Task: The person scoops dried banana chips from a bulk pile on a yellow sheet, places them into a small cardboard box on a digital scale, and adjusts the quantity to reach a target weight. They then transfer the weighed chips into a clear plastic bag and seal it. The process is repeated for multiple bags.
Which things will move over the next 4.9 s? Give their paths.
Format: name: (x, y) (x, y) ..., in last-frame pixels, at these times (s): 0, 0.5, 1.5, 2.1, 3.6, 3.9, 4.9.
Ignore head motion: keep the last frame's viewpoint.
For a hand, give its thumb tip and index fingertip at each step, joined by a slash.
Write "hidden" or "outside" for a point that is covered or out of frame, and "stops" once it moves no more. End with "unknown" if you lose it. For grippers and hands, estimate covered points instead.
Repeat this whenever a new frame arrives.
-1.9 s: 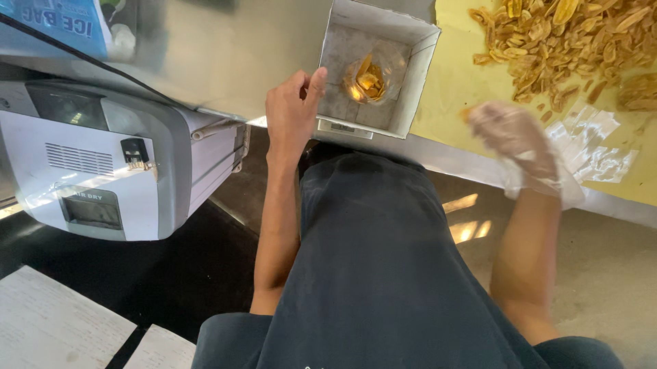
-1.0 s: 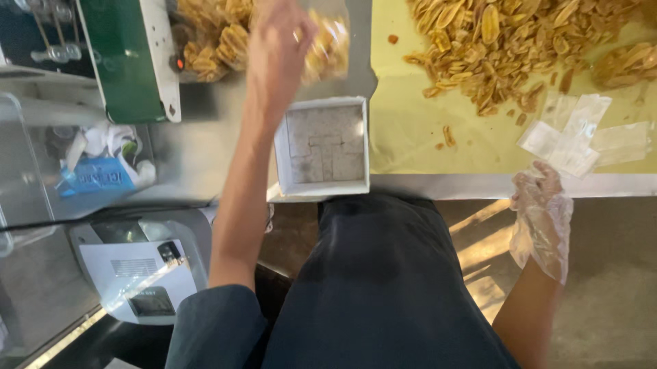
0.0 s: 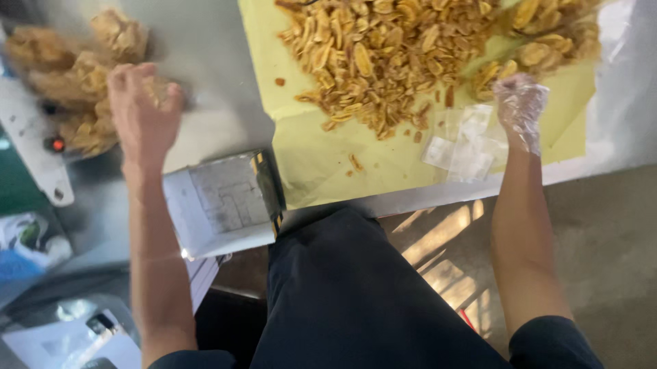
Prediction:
clear bag of banana chips: (493, 80) (338, 140) (185, 256) (171, 263) (145, 290) (91, 341) (91, 341)
left hand: (171, 95)/(150, 77) (186, 206)/(163, 192) (168, 285)/(148, 275) (153, 290)/(150, 282) (167, 286)/(163, 278) (170, 284)/(166, 275) (162, 288)/(159, 277)
right hand: (497, 81)/(503, 82) (362, 144)/(368, 122) (211, 255)/(204, 243) (216, 219)/(209, 216) (241, 207)/(230, 199) (227, 208)/(225, 209) (259, 131)/(272, 102)

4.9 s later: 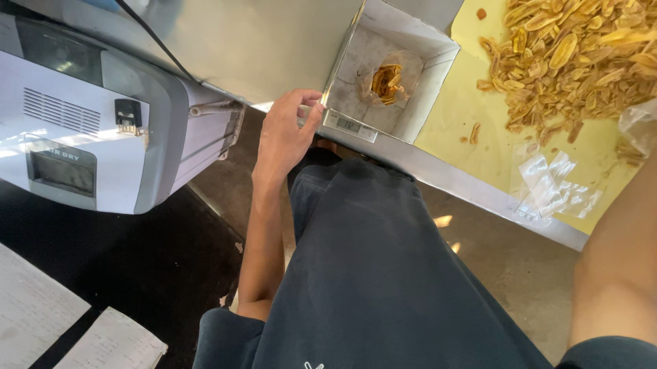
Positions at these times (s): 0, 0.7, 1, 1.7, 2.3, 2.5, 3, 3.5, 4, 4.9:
handful of banana chips: hidden (430, 66) (394, 77) (404, 76) (407, 76) (406, 76) (400, 79) (397, 78) (404, 69) (407, 74)
left hand: (322, 105)/(318, 93) (317, 109)/(313, 97) (304, 109)/(299, 98) (310, 105)/(308, 94) stops
right hand: (554, 44)/(583, 32) (461, 66)/(458, 60) (398, 76)/(394, 59) (416, 71)/(415, 57) (420, 67)/(414, 52) (421, 66)/(413, 53) (413, 69)/(407, 56) (411, 69)/(405, 57) (414, 65)/(408, 55) (416, 70)/(422, 51)

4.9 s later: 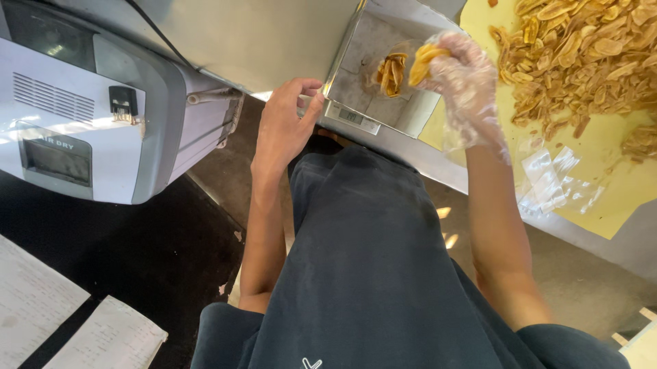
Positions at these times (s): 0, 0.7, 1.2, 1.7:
handful of banana chips: (424, 63) (420, 65) (417, 67) (468, 59)
right hand: (434, 59)/(441, 38) (417, 68)/(420, 52) (414, 72)/(416, 56) (481, 51)/(479, 42)

